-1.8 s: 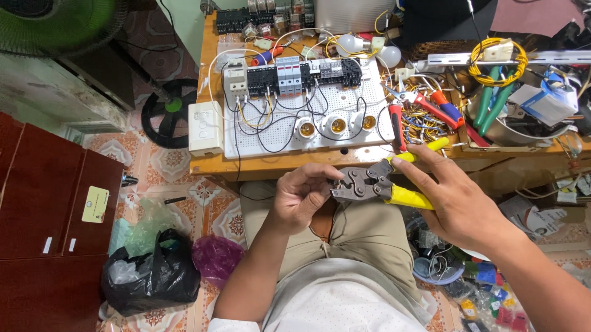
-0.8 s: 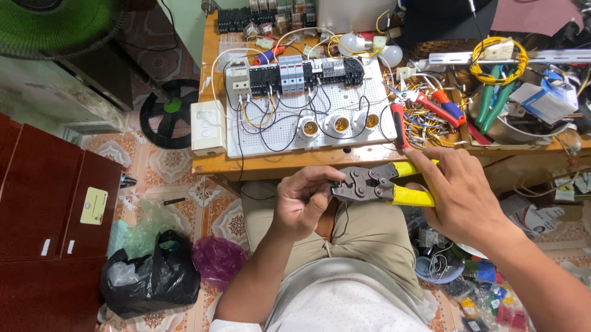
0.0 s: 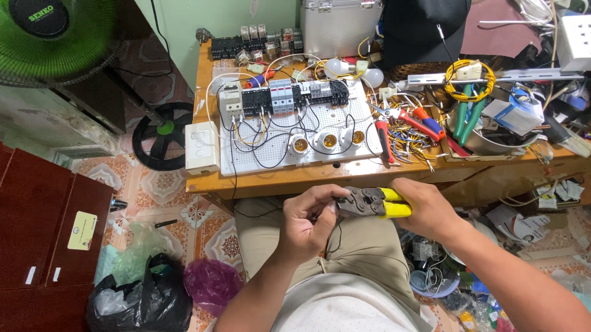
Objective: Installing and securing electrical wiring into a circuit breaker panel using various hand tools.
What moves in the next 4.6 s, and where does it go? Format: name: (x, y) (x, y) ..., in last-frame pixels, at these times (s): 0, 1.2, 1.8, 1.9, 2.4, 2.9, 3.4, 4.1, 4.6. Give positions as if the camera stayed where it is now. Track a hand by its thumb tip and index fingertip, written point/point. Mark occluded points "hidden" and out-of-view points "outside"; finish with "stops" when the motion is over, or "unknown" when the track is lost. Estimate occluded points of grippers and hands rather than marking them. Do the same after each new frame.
yellow-handled crimping pliers: (380, 202) (376, 215) (404, 209) (436, 184) (522, 85) (514, 91) (523, 93) stops
black wire with white sleeve: (338, 234) (344, 236) (361, 226) (361, 225) (334, 214) (329, 202) (344, 201) (363, 203) (366, 209)
left hand: (333, 206)/(347, 195) (349, 200)/(359, 187) (347, 200)/(352, 184) (341, 199)/(344, 192) (336, 198)/(335, 200) (326, 190)/(337, 187) (345, 206)/(338, 199) (351, 203)/(344, 199) (365, 210)/(359, 207)
right hand: (394, 209)/(392, 199) (381, 225)/(377, 214) (420, 235)/(410, 230) (455, 216)/(441, 206) (531, 114)/(558, 93) (534, 101)/(554, 84) (361, 205)/(360, 202) (379, 206)/(379, 204) (370, 212)/(371, 208)

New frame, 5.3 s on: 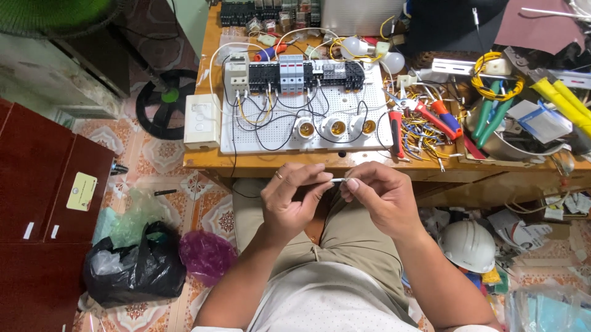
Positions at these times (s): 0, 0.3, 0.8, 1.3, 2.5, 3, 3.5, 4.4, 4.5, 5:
black wire with white sleeve: (338, 181) (329, 176) (335, 179) (339, 183) (333, 200) (326, 204) (286, 200) (306, 228) (306, 228) (218, 180)
left hand: (330, 181)/(324, 167) (322, 176)/(318, 165) (331, 175)/(335, 174) (336, 181)/(340, 182) (332, 198)/(335, 198) (326, 203)/(328, 201) (198, 203)/(198, 202) (293, 229)/(303, 224) (296, 228)/(303, 225) (243, 178)/(249, 175)
right hand: (347, 181)/(345, 183) (338, 177)/(336, 181) (343, 178)/(342, 184) (344, 182)/(344, 187) (337, 200)/(337, 203) (341, 204)/(342, 207) (360, 202)/(361, 207) (328, 232)/(330, 234) (329, 234)/(331, 236) (357, 197)/(356, 192)

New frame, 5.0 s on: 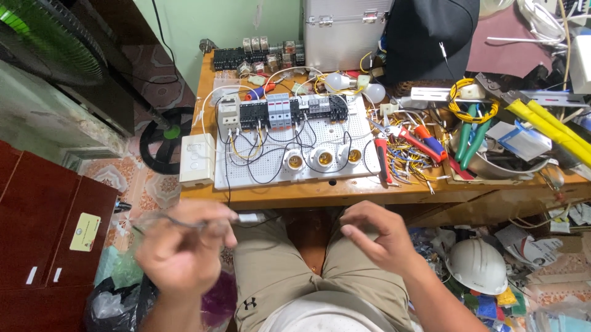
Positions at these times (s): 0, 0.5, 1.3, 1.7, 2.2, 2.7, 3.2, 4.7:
black wire with white sleeve: (199, 224) (292, 54) (283, 56) (285, 54) (294, 62) (295, 59) (292, 61) (300, 41)
small clear relay: (313, 101) (313, 101) (314, 105) (314, 93) (378, 98) hidden hidden hidden
left hand: (222, 221)/(229, 217) (286, 53)/(291, 53) (298, 71)/(299, 76) (298, 74)/(299, 78) (299, 75)/(298, 81) (301, 73)/(303, 78) (300, 71)/(305, 73) (309, 87)/(306, 87)
right hand: (343, 228)/(343, 223) (342, 138)/(340, 123) (316, 113)/(319, 101) (308, 99)/(311, 89) (378, 106)/(377, 91) (326, 90)/(322, 83) (312, 93)/(314, 96) (432, 134)/(425, 125)

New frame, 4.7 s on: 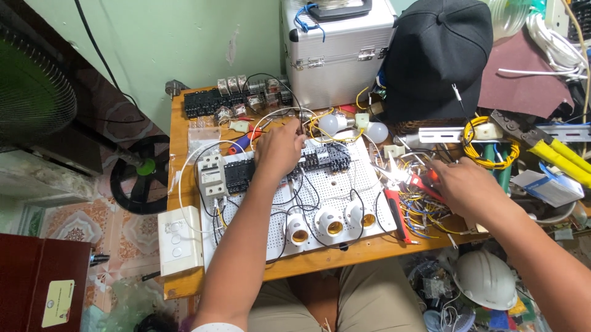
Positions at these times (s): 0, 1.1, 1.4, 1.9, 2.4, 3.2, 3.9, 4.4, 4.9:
black wire with white sleeve: (286, 88) (285, 83) (286, 84) (288, 86) (288, 86) (287, 84) (289, 84) stops
blue and orange screwdriver: (436, 177) (343, 96) (323, 97) (326, 99) (318, 97) (315, 100) (312, 101) (310, 95) (314, 93)
left hand: (302, 139)/(298, 139) (302, 137)/(295, 139) (303, 137)/(294, 141) (307, 140)/(298, 141) (304, 139)/(299, 145) (307, 138)/(299, 145) (306, 140)/(300, 148) (288, 148)/(306, 144) (305, 138)/(300, 148)
right hand: (446, 180)/(435, 166) (341, 104)/(354, 74) (320, 111)/(328, 84) (317, 118)/(326, 94) (310, 109)/(319, 92) (314, 117)/(311, 105) (311, 118)/(307, 107) (305, 114)/(310, 98) (310, 112)/(315, 98)

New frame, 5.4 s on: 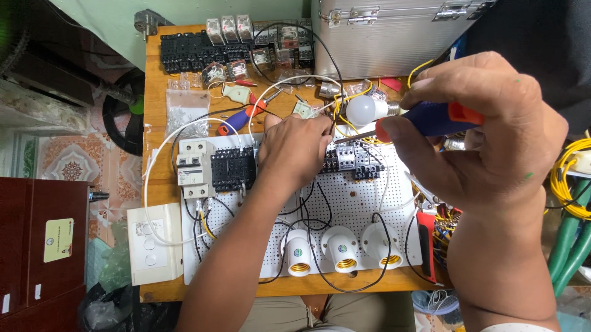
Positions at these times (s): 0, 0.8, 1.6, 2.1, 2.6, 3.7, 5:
black wire with white sleeve: (321, 41) (320, 53) (311, 54) (221, 113) (214, 118) (214, 123) (216, 126)
blue and orange screwdriver: (425, 120) (429, 118) (444, 95) (473, 55) (465, 54) stops
left hand: (326, 136)/(320, 145) (324, 142)/(330, 141) (327, 131)/(325, 129) (279, 100)/(261, 98) (269, 99)/(251, 100) (271, 103)/(259, 104) (272, 104)/(261, 105)
right hand: (380, 115)/(424, 89) (387, 105)/(419, 89) (394, 94)/(453, 65) (479, 15)/(525, 29) (466, 14)/(507, 27) (465, 13)/(506, 29) (468, 10)/(502, 32)

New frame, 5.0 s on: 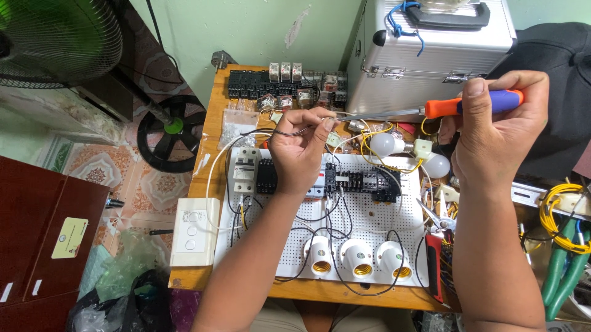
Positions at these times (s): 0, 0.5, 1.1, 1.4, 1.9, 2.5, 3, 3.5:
black wire with white sleeve: (284, 134) (281, 132) (288, 130) (288, 130) (290, 129) (285, 130) (281, 112) (328, 122)
blue and orange screwdriver: (473, 103) (471, 104) (476, 103) (475, 104) (476, 109) (475, 109) (479, 109) (533, 110)
left hand: (329, 124)/(321, 123) (327, 123)/(317, 121) (335, 127)/(324, 124) (336, 127)/(325, 124) (341, 134)/(330, 126) (336, 130)/(326, 123) (325, 122)/(316, 117) (350, 142)/(353, 137)
right hand: (474, 76)/(496, 91) (466, 81)/(496, 93) (460, 82)/(496, 91) (459, 85)/(498, 91) (458, 88)/(499, 97) (461, 88)/(502, 96) (469, 88)/(508, 94) (510, 89)/(565, 95)

